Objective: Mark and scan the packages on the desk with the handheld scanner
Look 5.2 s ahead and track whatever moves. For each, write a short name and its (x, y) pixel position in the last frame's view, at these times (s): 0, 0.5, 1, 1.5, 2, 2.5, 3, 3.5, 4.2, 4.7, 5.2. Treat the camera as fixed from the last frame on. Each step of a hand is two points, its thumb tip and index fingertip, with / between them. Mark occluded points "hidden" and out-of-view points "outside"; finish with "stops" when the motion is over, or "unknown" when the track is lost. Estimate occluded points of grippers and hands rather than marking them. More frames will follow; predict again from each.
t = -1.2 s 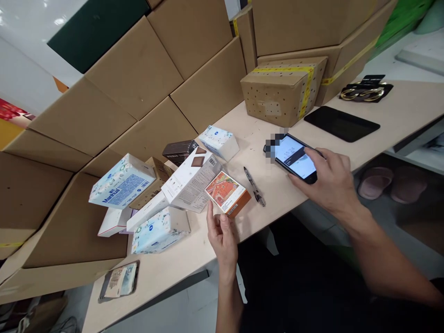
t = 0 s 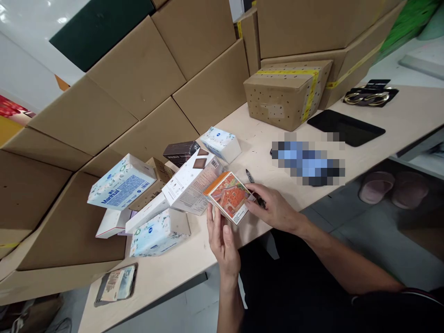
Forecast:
small orange box: (229, 196) (240, 189) (257, 123) (266, 126) stops
floral Manhua tissue pack: (221, 144) (221, 144) (221, 144) (215, 142) (243, 171) (226, 198) (226, 204) (227, 207) (222, 208) (226, 207) (222, 208)
black and clear pen: (255, 188) (255, 188) (255, 188) (255, 188) (255, 188) (255, 188) (255, 188) (255, 188) (255, 188) (247, 176) (252, 176)
left hand: (225, 226)/(217, 208) (234, 233)/(237, 218) (233, 225)/(236, 215) (233, 222)/(235, 215) (204, 235)/(197, 222) (199, 230)/(195, 212) (203, 236)/(202, 227) (204, 232)/(200, 223) (213, 239)/(197, 233) (216, 235)/(199, 228) (219, 230)/(209, 220)
right hand: (244, 202)/(241, 187) (248, 205)/(248, 165) (245, 131)/(259, 120) (221, 155)/(222, 141) (267, 188)/(253, 157) (249, 200)/(241, 175) (255, 202)/(244, 183) (252, 198)/(250, 189) (255, 201)/(244, 192) (254, 191)/(247, 181) (256, 186)/(250, 184)

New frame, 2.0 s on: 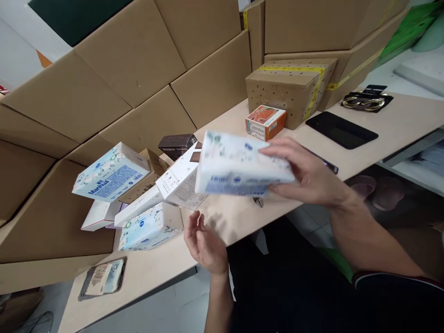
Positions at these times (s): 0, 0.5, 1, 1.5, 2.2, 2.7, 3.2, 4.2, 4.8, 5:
floral Manhua tissue pack: (243, 166) (222, 193) (222, 200) (222, 203) (217, 203) (221, 203) (217, 204) (228, 207) (230, 199) (230, 199)
black and clear pen: (259, 202) (259, 202) (259, 202) (259, 202) (259, 202) (242, 174) (247, 173) (247, 171) (267, 176) (265, 177)
left hand: (199, 230)/(192, 217) (193, 224)/(189, 206) (197, 231)/(197, 222) (199, 227)/(195, 217) (207, 234)/(191, 228) (211, 230)/(194, 222) (213, 225)/(205, 215) (223, 233)/(204, 233) (233, 220)/(228, 211) (233, 219)/(227, 210)
right hand: (265, 184)/(255, 153) (246, 196)/(239, 171) (252, 198)/(242, 179) (249, 194)/(247, 186) (251, 198)/(241, 188) (250, 188)/(243, 178) (253, 182)/(246, 181) (257, 183)/(250, 183) (275, 175)/(268, 166) (264, 180)/(266, 166)

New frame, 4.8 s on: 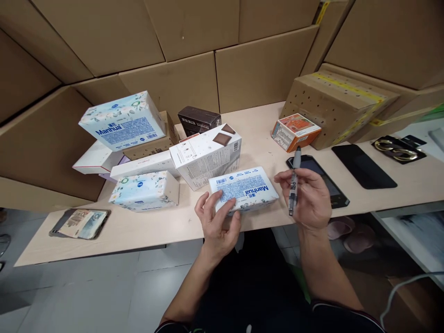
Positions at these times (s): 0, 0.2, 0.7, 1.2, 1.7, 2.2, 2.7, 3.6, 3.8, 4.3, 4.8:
black and clear pen: (294, 181) (298, 181) (272, 181) (286, 180) (293, 181) (281, 185) (279, 180) (279, 179) (279, 179) (314, 177) (266, 170)
right hand: (298, 184)/(295, 173) (290, 184)/(296, 172) (251, 174)/(247, 168) (252, 178)/(253, 180) (257, 177)/(256, 186) (248, 182)/(250, 191) (248, 182)/(250, 190) (248, 181)/(250, 190) (249, 180)/(252, 189) (278, 164)/(273, 168) (277, 187)/(262, 172)

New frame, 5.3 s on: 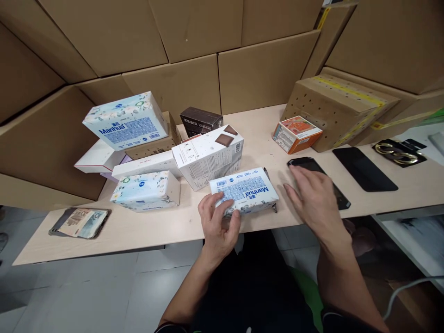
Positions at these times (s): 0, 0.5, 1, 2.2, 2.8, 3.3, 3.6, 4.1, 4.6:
black handheld scanner: (318, 180) (317, 184) (310, 186) (260, 200) (259, 199) (257, 198) stops
floral Manhua tissue pack: (243, 191) (244, 190) (244, 191) (223, 188) stops
left hand: (234, 210)/(233, 203) (234, 210)/(234, 202) (234, 210)/(235, 203) (243, 218)/(238, 198) stops
right hand: (285, 187)/(289, 167) (300, 193)/(329, 175) (298, 200)/(333, 178) (254, 217)/(275, 198) (254, 216)/(274, 197) (252, 216)/(274, 196) stops

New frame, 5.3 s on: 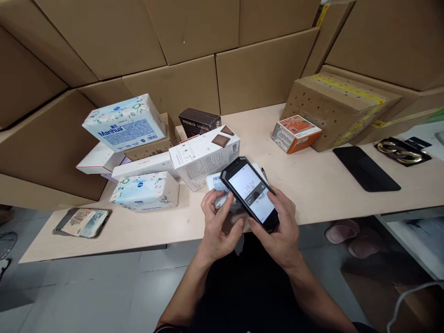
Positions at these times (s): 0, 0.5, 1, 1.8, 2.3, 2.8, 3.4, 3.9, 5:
black handheld scanner: (250, 194) (251, 199) (306, 186) stops
floral Manhua tissue pack: (219, 185) (217, 187) (236, 189) (236, 188) (235, 191) (268, 158) (312, 117) stops
white Super Meal box: (205, 156) (205, 156) (205, 156) (205, 156) (205, 156) (205, 156) (205, 156) (221, 183) (219, 192)
left hand: (240, 219)/(232, 193) (238, 218)/(230, 194) (236, 218)/(231, 196) (227, 212)/(221, 195) (222, 213)/(216, 198) (219, 212)/(214, 196) (206, 200)/(179, 183) (180, 212)/(177, 188) (195, 217)/(174, 190)
right hand: (250, 216)/(268, 193) (253, 216)/(271, 192) (294, 201)/(324, 181) (256, 205)/(259, 173) (256, 204)/(243, 170) unknown

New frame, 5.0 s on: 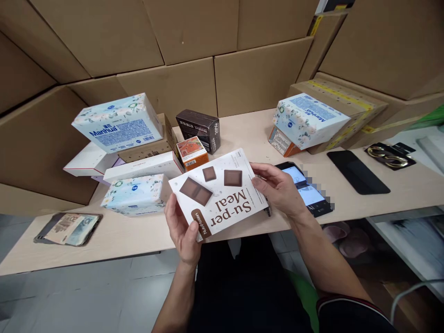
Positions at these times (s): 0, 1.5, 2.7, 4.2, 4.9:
white Super Meal box: (219, 195) (232, 206) (229, 201) (227, 201) (224, 201)
left hand: (194, 222)/(172, 194) (213, 241)/(180, 214) (201, 233)/(184, 201) (195, 218)/(183, 195) (187, 211)/(179, 193)
right hand: (252, 181)/(247, 165) (285, 174)/(265, 168) (280, 167)/(258, 155) (262, 171)/(248, 159) (254, 181)/(248, 180)

